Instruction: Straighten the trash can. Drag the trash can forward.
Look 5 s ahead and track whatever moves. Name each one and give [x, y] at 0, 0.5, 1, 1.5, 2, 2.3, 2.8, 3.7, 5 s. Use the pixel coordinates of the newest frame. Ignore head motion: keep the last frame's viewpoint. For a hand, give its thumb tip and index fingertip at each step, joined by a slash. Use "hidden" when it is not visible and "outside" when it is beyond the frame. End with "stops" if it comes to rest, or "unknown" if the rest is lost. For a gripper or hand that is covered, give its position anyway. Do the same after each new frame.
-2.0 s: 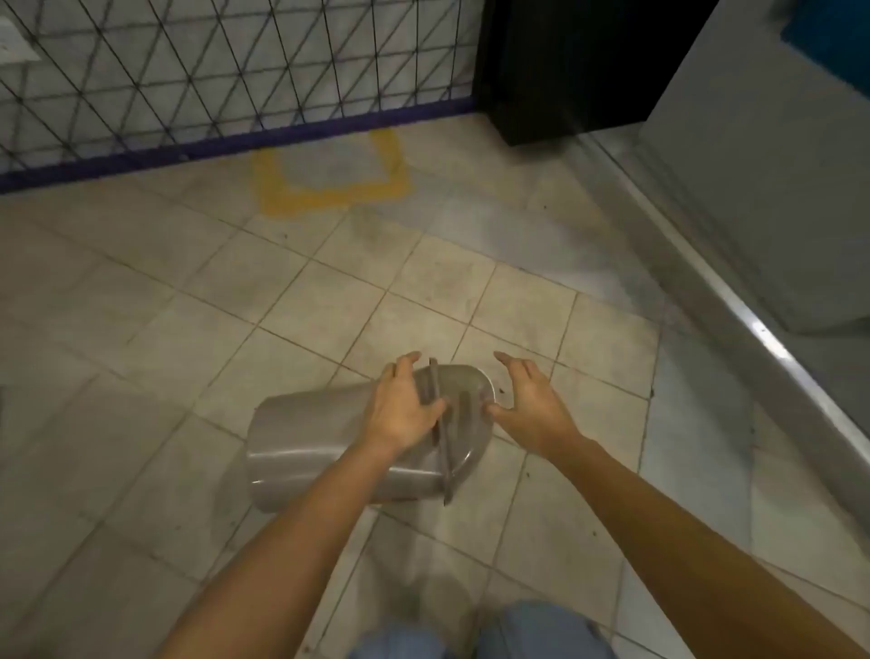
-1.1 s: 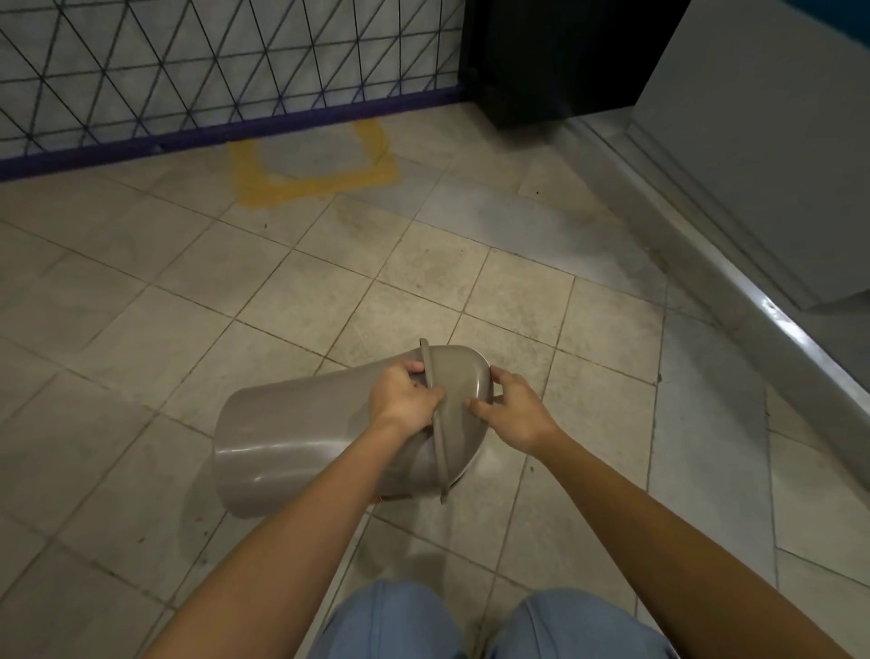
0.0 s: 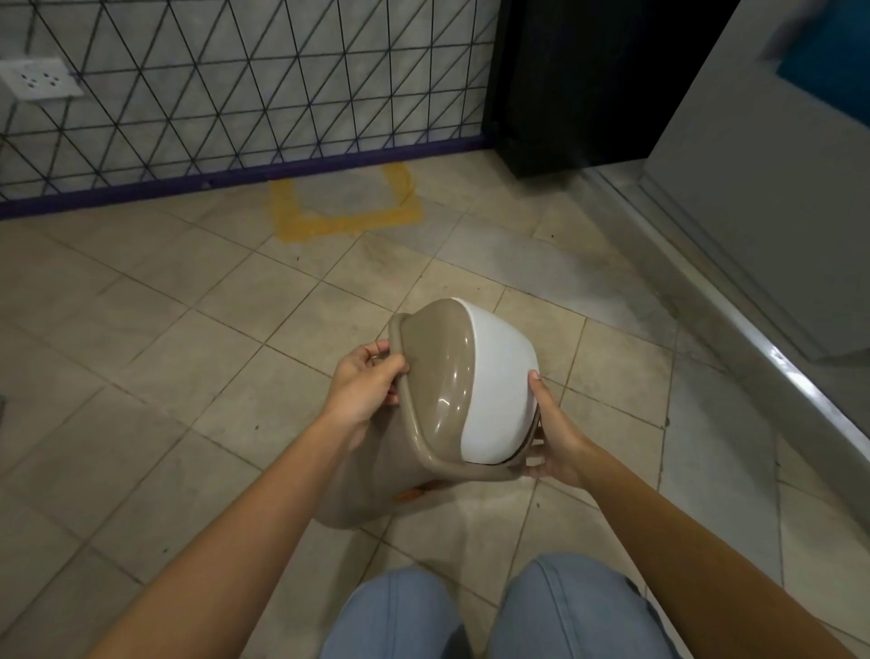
beige trash can with white swing lid: [432, 405] [445, 389] [437, 408] [437, 409] [432, 393] [427, 373] [421, 331] [410, 271] [394, 217]
left hand: [404, 365]/[399, 348] [365, 379]/[367, 355] [348, 398]/[360, 373] [350, 447]/[352, 385] [396, 478]/[358, 375] [390, 455]/[354, 363] [389, 399]/[353, 324] [407, 329]/[342, 236] [379, 262]/[335, 219]
right hand: [527, 372]/[514, 406] [519, 364]/[503, 388] [513, 390]/[499, 404] [480, 480]/[515, 375] [469, 462]/[501, 357] [464, 440]/[496, 343] [459, 385]/[484, 300] [449, 324]/[472, 239] [424, 255]/[442, 215]

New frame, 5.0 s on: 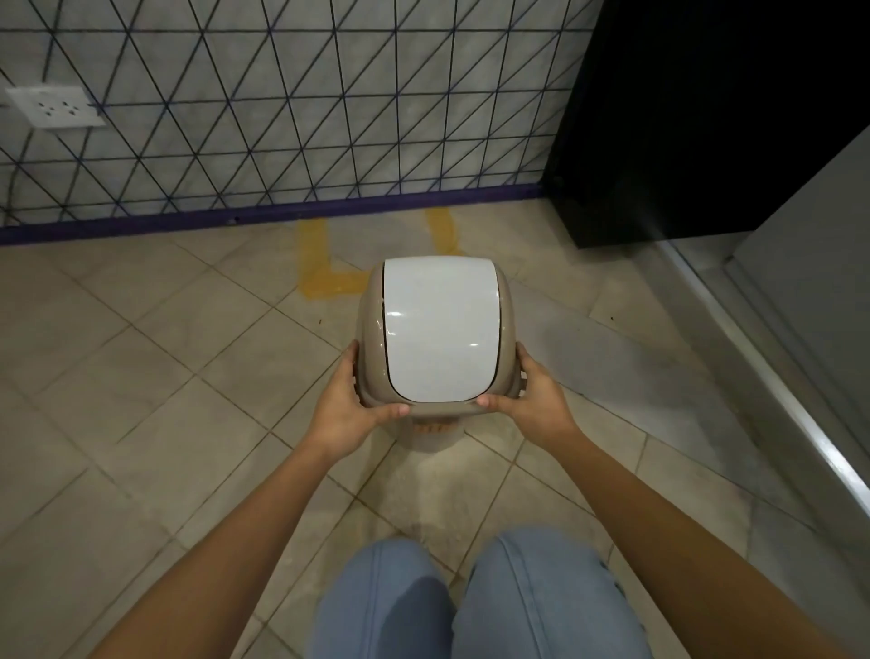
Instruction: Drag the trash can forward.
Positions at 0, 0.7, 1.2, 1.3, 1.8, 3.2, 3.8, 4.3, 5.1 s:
beige trash can with white swing lid: [438, 348] [423, 299] [415, 269] [413, 264] [399, 248] [385, 205] [381, 190] [378, 182] [377, 158]
left hand: [413, 408]/[363, 335] [404, 350]/[346, 278] [394, 320]/[351, 252] [395, 314]/[350, 250] [380, 303]/[350, 238] [369, 251]/[326, 198] [368, 233]/[325, 189] [363, 220]/[319, 192] [361, 189]/[322, 162]
right hand: [470, 402]/[497, 341] [456, 340]/[497, 278] [449, 313]/[478, 249] [448, 308]/[472, 243] [428, 296]/[447, 219] [407, 253]/[440, 187] [404, 235]/[430, 176] [402, 220]/[420, 178] [399, 189]/[425, 156]

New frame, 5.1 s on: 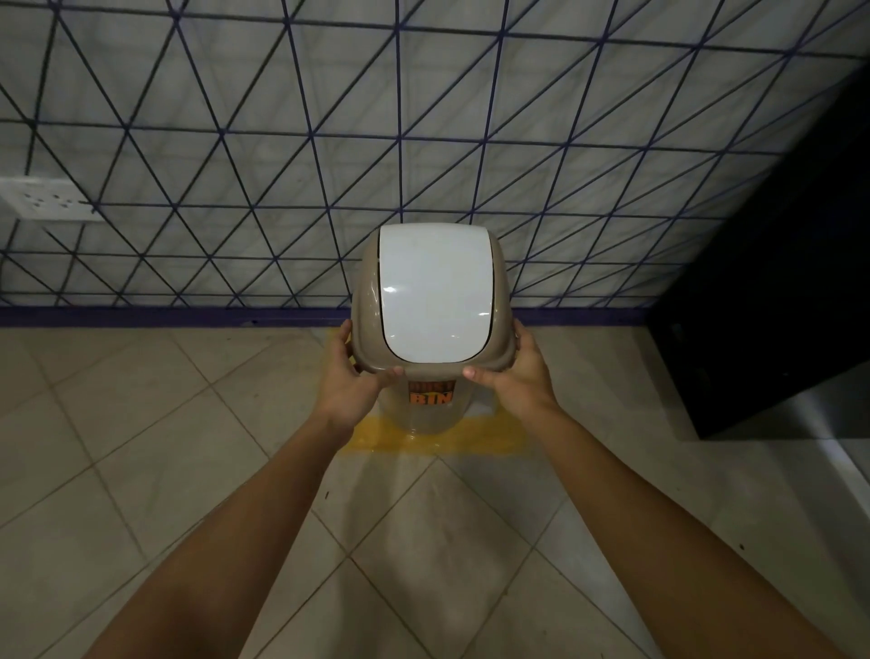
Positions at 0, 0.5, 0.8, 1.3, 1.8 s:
beige trash can with white swing lid: [432, 321] [434, 297] stops
left hand: [402, 370]/[353, 317] [407, 337]/[363, 293] [403, 332]/[358, 291] [408, 328]/[365, 259] [404, 328]/[365, 258]
right hand: [459, 373]/[502, 316] [473, 339]/[506, 301] [481, 326]/[504, 295] [462, 324]/[507, 266] [465, 325]/[507, 263]

